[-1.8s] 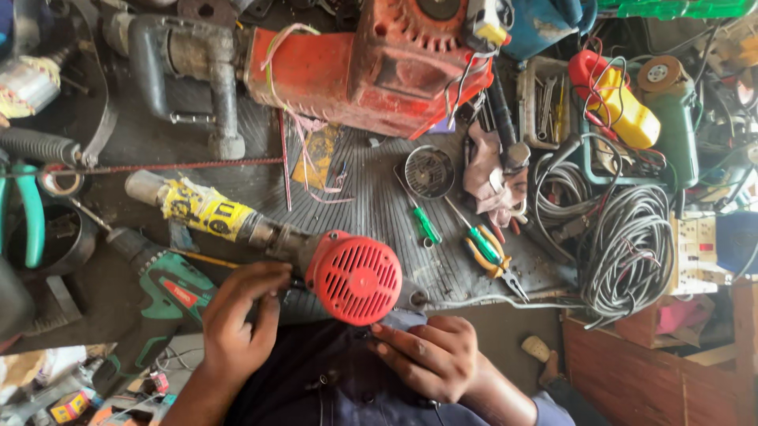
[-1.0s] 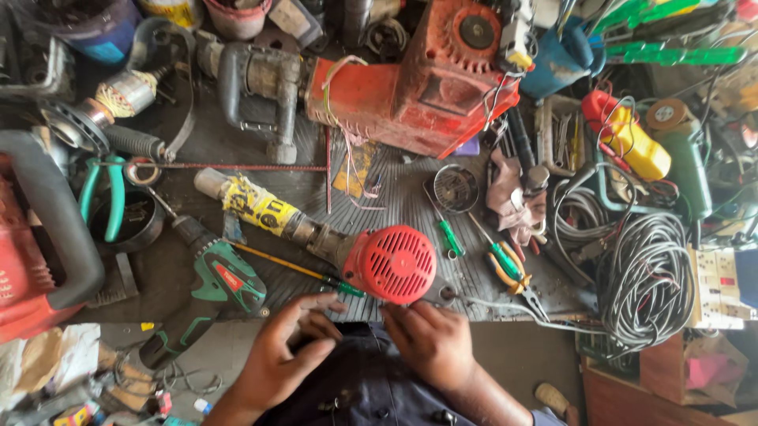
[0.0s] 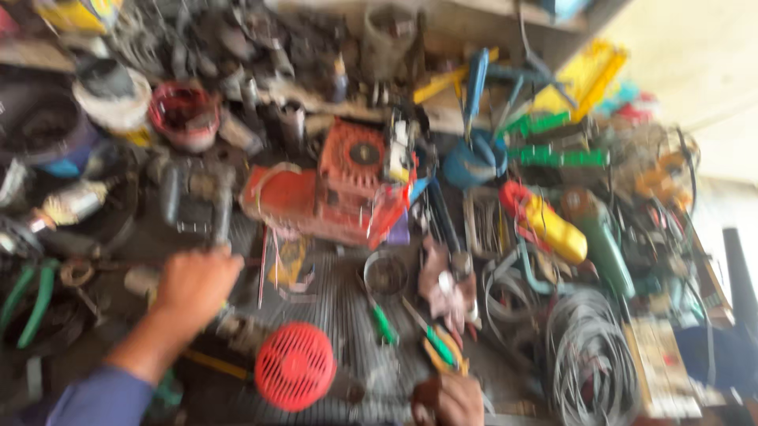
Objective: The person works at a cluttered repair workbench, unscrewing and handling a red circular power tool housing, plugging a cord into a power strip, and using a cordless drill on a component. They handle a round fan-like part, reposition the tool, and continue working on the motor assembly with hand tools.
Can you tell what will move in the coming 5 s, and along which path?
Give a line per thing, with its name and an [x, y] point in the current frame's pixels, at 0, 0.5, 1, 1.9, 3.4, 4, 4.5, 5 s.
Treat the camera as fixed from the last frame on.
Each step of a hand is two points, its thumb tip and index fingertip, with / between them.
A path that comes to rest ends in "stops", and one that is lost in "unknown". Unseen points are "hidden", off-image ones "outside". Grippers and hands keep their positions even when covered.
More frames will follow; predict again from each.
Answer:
power tool with red vented motor housing and yellow label: [270, 355] [276, 349] [262, 365] [143, 297] [260, 362] [290, 348] [292, 324] [293, 334]
red rebar T-handle wrench: [154, 265] [258, 266] [231, 263] hidden outside outside [282, 322] [377, 234]
left hand: [227, 267]/[226, 270] [244, 274]/[242, 258] [214, 263]/[222, 245] [210, 272]/[167, 203] [290, 230]/[318, 273] [335, 313]/[348, 275] [342, 226]/[352, 208] [389, 236]/[413, 229]
right hand: [411, 402]/[419, 402] [390, 405]/[406, 385] [242, 408]/[288, 335] [286, 338]/[299, 311] [274, 335]/[297, 322] [269, 375]/[290, 325] [285, 355]/[292, 313] [309, 349]/[320, 307]

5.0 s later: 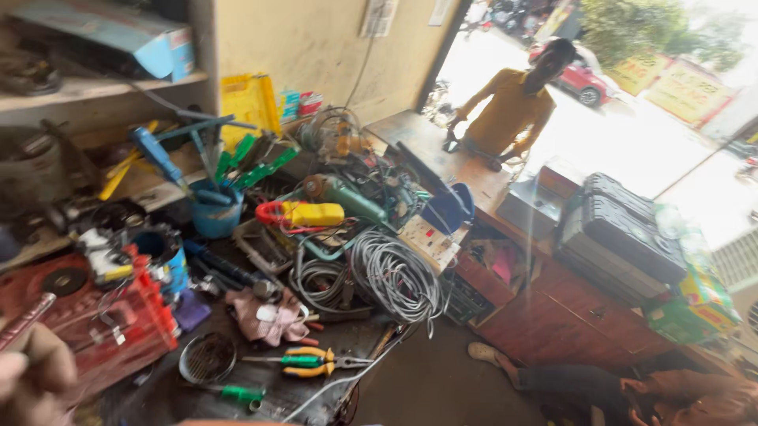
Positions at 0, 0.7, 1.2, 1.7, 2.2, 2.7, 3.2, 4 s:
red rebar T-handle wrench: [26, 322] hidden hidden outside outside [42, 396] outside outside
left hand: [116, 319]/[134, 298] [83, 336]/[88, 346] [51, 377]/[45, 374] [54, 381]/[46, 380] [112, 322]/[114, 365] [96, 287]/[131, 304] outside/[19, 372] outside/[29, 312]

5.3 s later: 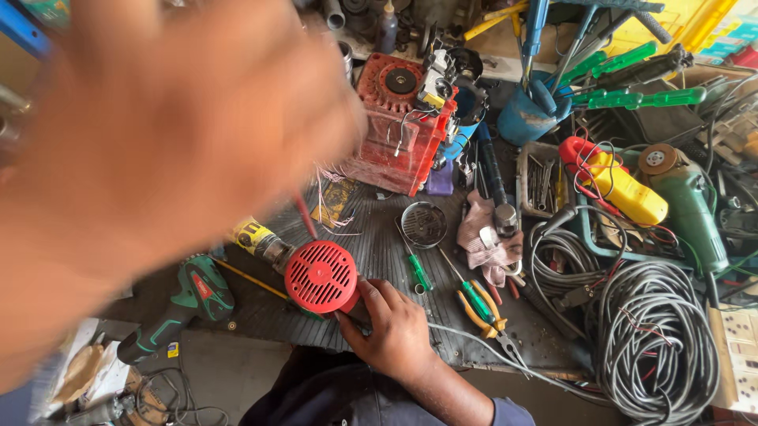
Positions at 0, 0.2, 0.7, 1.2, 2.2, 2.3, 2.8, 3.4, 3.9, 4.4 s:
power tool with red vented motor housing and yellow label: [304, 267] [305, 270] [300, 271] [306, 267] [308, 268] [310, 265] [314, 268] [319, 273] [320, 272] [320, 282]
red rebar T-handle wrench: [301, 207] [239, 195] [265, 204] [307, 224] [262, 158] [277, 151] [214, 121] [185, 323] [199, 312] [270, 336]
left hand: [313, 136]/[310, 103] [216, 167]/[238, 106] [292, 83]/[302, 149] [310, 144]/[278, 74] [114, 111]/[192, 165] [147, 99]/[213, 137] [227, 40]/[264, 11] [31, 380]/[216, 262] [81, 392]/[236, 274] [289, 293]/[328, 271]
right hand: [340, 320]/[356, 280] [339, 321]/[357, 282] [338, 323]/[354, 281] [339, 317]/[359, 278] [337, 317]/[359, 281] [336, 315]/[360, 279] [335, 313]/[362, 275] [344, 318]/[363, 278] [346, 317]/[365, 280] [342, 267]/[336, 227]

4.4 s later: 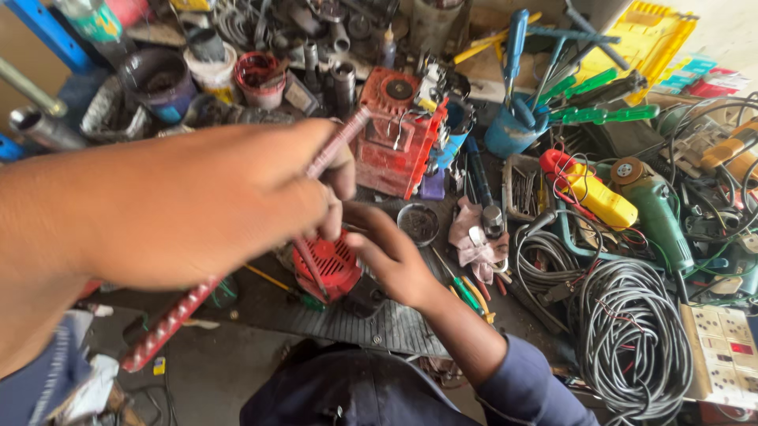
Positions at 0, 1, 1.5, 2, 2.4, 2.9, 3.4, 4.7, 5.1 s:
power tool with red vented motor housing and yellow label: [324, 263] [224, 250] [196, 278] [196, 278] [196, 278] [196, 278] [196, 278] [230, 267] [307, 279]
red rebar T-handle wrench: [302, 246] [271, 185] [316, 229] [299, 285] [350, 246] [358, 251] [339, 257] [221, 290] [268, 274]
left hand: [320, 208]/[347, 203] [220, 257]/[273, 248] [305, 208]/[348, 258] [306, 298]/[314, 269] [322, 307]/[334, 259] [322, 297]/[341, 256] [318, 279]/[332, 250] [214, 323]/[304, 243] [226, 233]/[359, 250]
right hand: [346, 245]/[340, 213] [360, 298]/[377, 278] [325, 340]/[348, 296] [253, 270]/[273, 243] [314, 269]/[330, 252] [320, 268]/[325, 237] [327, 264]/[333, 225] [326, 293]/[332, 264] [315, 322]/[337, 275]

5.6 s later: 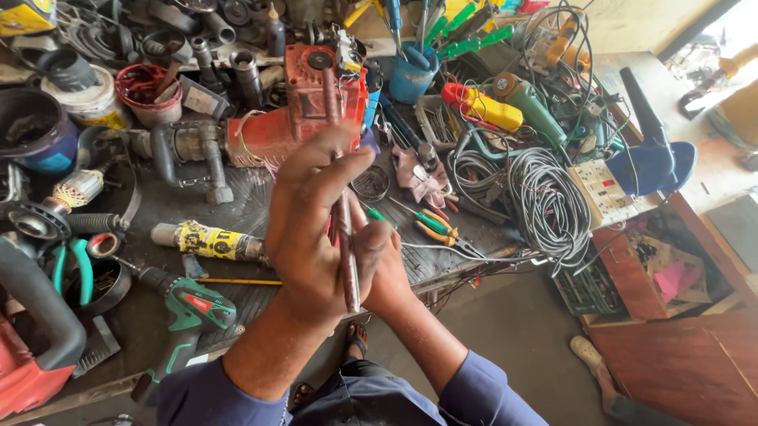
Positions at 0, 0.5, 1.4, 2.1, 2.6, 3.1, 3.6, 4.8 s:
power tool with red vented motor housing and yellow label: [255, 250] [319, 253] [302, 254] stops
red rebar T-handle wrench: [343, 207] [298, 219] [213, 195] [203, 219] stops
left hand: [366, 211]/[320, 147] [323, 208]/[337, 203] [223, 188]/[224, 178] [365, 172]/[361, 166] [357, 160]/[357, 161] [360, 169]/[357, 169] [358, 163]/[356, 164] [367, 159]/[369, 159]
right hand: [334, 264]/[340, 223] [332, 289]/[350, 231] [396, 203]/[400, 185] [367, 192]/[381, 132] [360, 192]/[392, 143] [359, 198]/[380, 151] [371, 202]/[375, 166] [367, 203]/[372, 166]

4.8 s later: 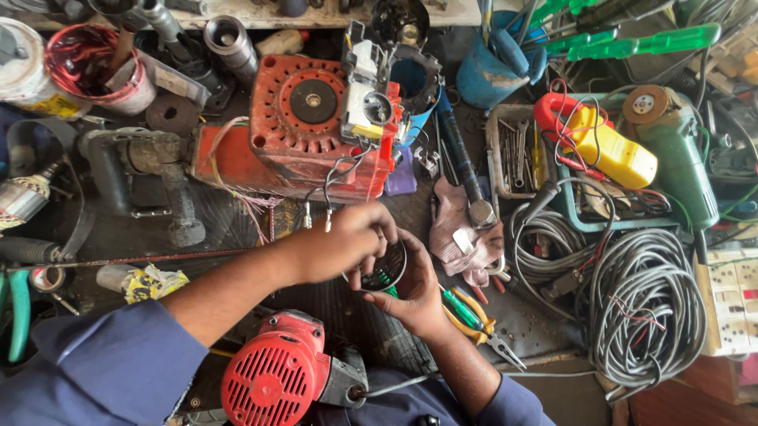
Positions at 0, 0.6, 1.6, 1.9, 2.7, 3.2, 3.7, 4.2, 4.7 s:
dark round vented end cap: [381, 264] [398, 262] [397, 264] [409, 240] outside outside [207, 423] outside outside
left hand: [380, 248]/[384, 244] [381, 261]/[376, 254] [373, 261]/[367, 261] [362, 249]/[360, 247] [135, 333]/[147, 312] [164, 369]/[191, 349] [181, 375]/[196, 368] [201, 382]/[222, 367] [199, 405]/[200, 388]
right hand: [370, 300]/[394, 230] [391, 298]/[407, 227] [400, 302]/[401, 224] [400, 277]/[417, 204] outside/[244, 386] outside/[216, 386] outside/[247, 358] outside/[251, 357] outside/[245, 373]

